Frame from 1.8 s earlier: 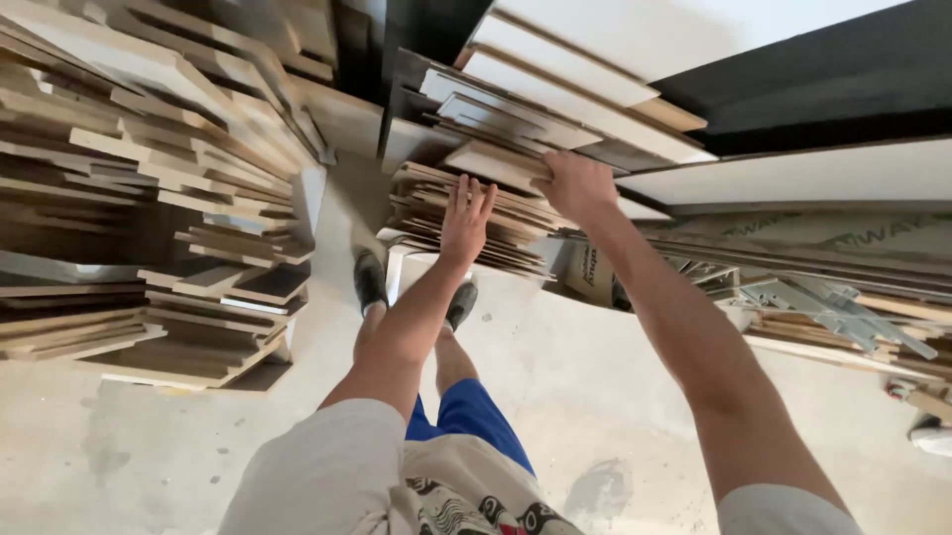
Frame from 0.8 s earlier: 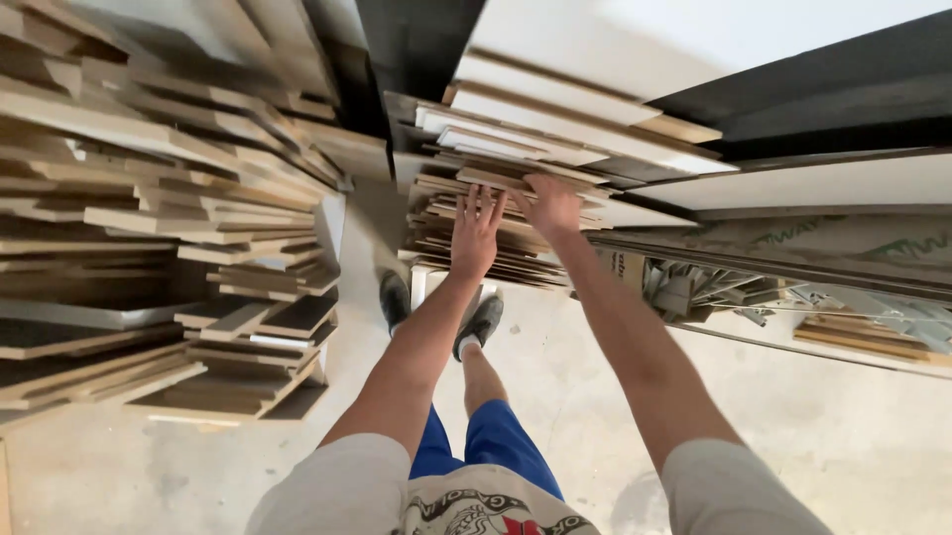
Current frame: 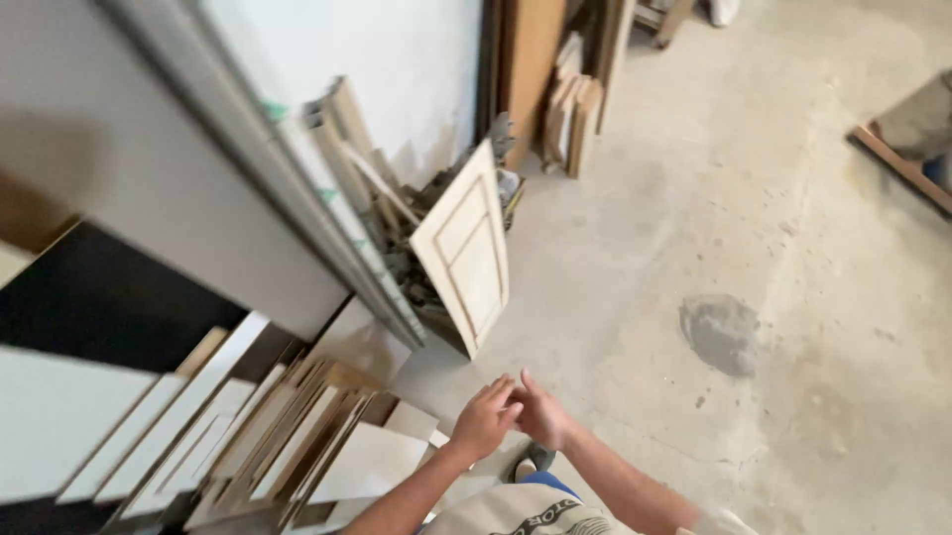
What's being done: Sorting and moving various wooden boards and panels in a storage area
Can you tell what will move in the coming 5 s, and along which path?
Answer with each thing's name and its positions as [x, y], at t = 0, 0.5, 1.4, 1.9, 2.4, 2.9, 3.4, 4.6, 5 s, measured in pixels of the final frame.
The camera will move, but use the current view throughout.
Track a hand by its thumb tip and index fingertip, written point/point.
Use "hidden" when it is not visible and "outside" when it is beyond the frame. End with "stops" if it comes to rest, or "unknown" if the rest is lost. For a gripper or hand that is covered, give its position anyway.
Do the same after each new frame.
pair of wide beige panels: hidden [604, 43] [604, 43] [604, 43] [604, 43] [612, 57] [626, 69] [713, 214] [688, 314]
left hand: [518, 407]/[514, 380] [654, 255]/[644, 277] [704, 59]/[703, 68] outside/[700, 7] outside outside outside [830, 134]/[846, 145] [812, 251]/[833, 268]
right hand: [523, 369]/[487, 391] [632, 310]/[657, 273] [772, 237]/[773, 250] [731, 37]/[730, 43] outside outside [658, 1]/[657, 3] [780, 100]/[759, 98] [753, 217]/[735, 217]

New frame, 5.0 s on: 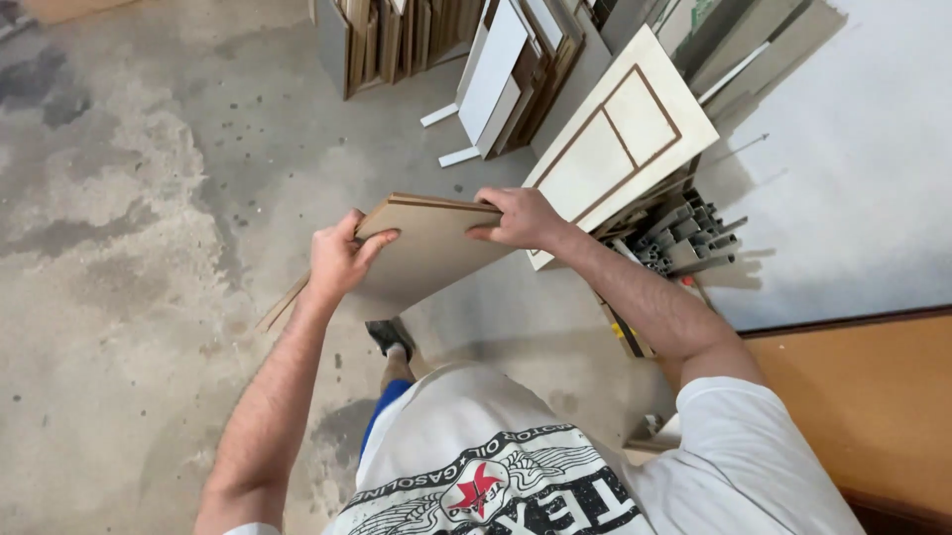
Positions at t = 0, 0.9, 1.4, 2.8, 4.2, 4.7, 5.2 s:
pair of wide beige panels: [419, 253] [508, 95] [538, 120] [526, 144] hidden outside outside
left hand: [393, 236]/[363, 238] outside outside [540, 6]/outside [535, 28]/[549, 22] stops
right hand: [468, 235]/[481, 210] [528, 37]/[548, 45] [545, 78]/[553, 88] [524, 116]/[526, 126] unknown

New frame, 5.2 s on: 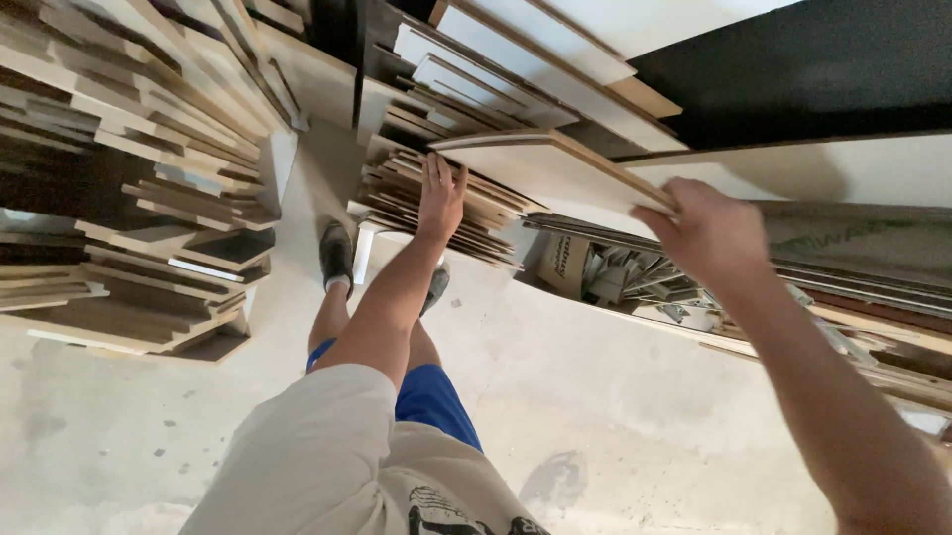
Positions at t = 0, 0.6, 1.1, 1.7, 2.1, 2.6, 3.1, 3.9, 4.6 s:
pair of wide beige panels: [558, 171] [491, 169] [481, 148] hidden hidden hidden hidden hidden hidden
left hand: [460, 193]/[464, 169] [455, 203]/[467, 178] [452, 199]/[468, 176] [432, 270]/[439, 233] [558, 470]/[574, 441] outside [777, 534]/[767, 525] outside/[927, 526] outside
right hand: [642, 214]/[666, 207] [500, 191]/[511, 182] [471, 177]/[485, 154] [505, 335]/[506, 335] [607, 478]/[564, 434] outside outside outside outside

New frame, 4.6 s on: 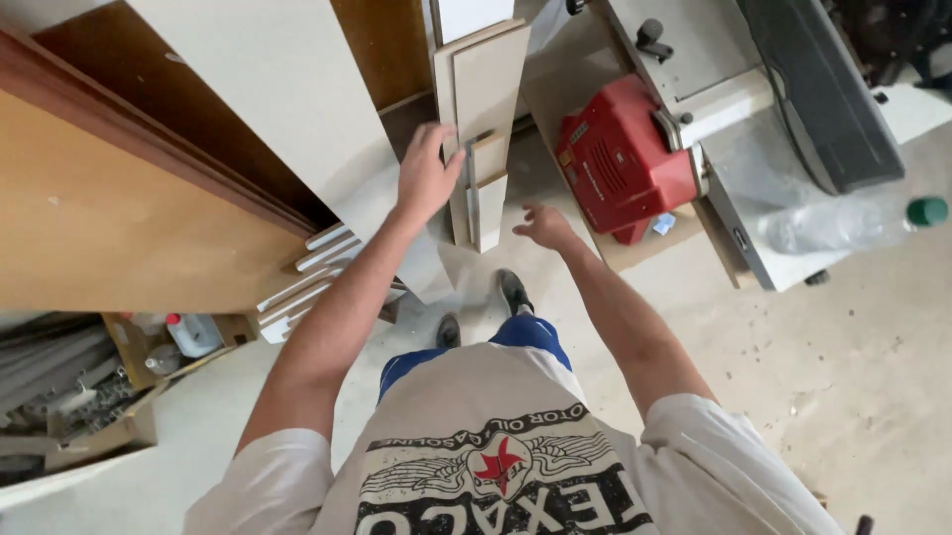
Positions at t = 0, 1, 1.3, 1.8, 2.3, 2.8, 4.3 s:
pair of long narrow beige planks: [483, 92] [485, 136] [487, 130] [460, 131] [441, 156] [459, 205] outside
bunch of short narrow offcuts: [488, 193] [490, 191] [489, 190] [491, 189] [488, 176] [518, 163] hidden
left hand: [459, 150]/[451, 130] [478, 86]/[465, 83] [484, 75]/[469, 74] [463, 68]/[447, 76] [457, 122]/[442, 130] [484, 177]/[462, 180] outside
right hand: [514, 232]/[522, 210] [499, 170]/[490, 161] [493, 174]/[494, 167] [492, 171]/[493, 166] [487, 162]/[485, 138] [479, 167]/[459, 150] outside

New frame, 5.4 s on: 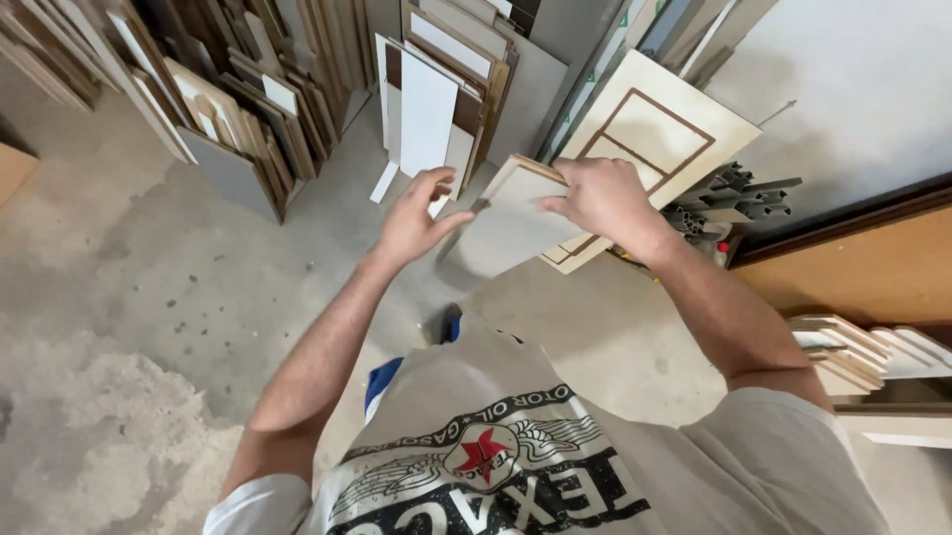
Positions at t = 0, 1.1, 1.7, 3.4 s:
pair of long narrow beige planks: [509, 223] [510, 67] [517, 63] outside
left hand: [470, 216]/[451, 173] [355, 39]/[355, 38] outside outside
right hand: [539, 210]/[561, 177] [551, 44]/[566, 54] [549, 62]/[571, 63] outside

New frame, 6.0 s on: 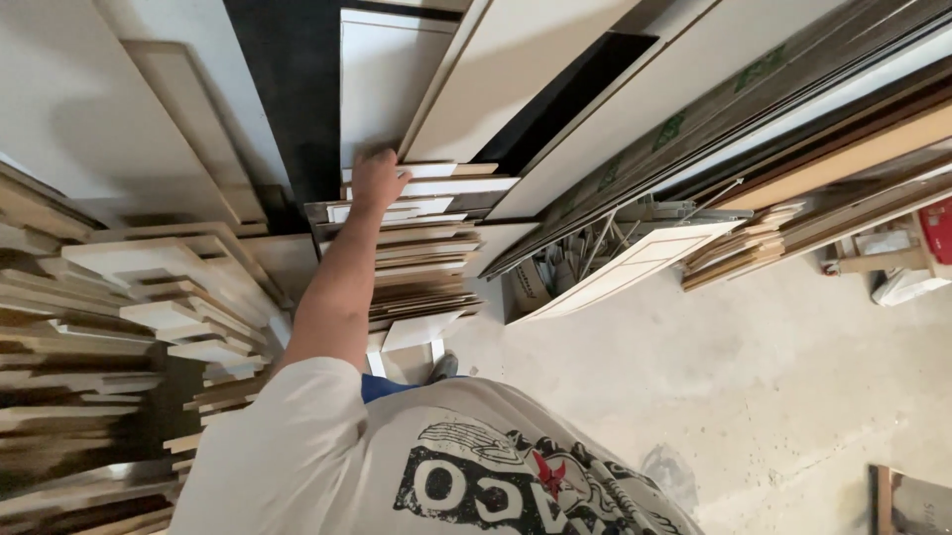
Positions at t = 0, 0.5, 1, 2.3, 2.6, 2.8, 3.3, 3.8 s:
pair of long narrow beige planks: hidden [447, 130] [439, 143] [432, 145] [432, 144] [431, 140] [425, 152] [431, 167]
left hand: [412, 176]/[391, 167] [434, 155]/[410, 134] [422, 110]/[426, 89] [398, 177]/[372, 176] [340, 211]/[344, 215] [355, 214]/[354, 216] [372, 230]/[361, 235] [382, 213]/[369, 220]

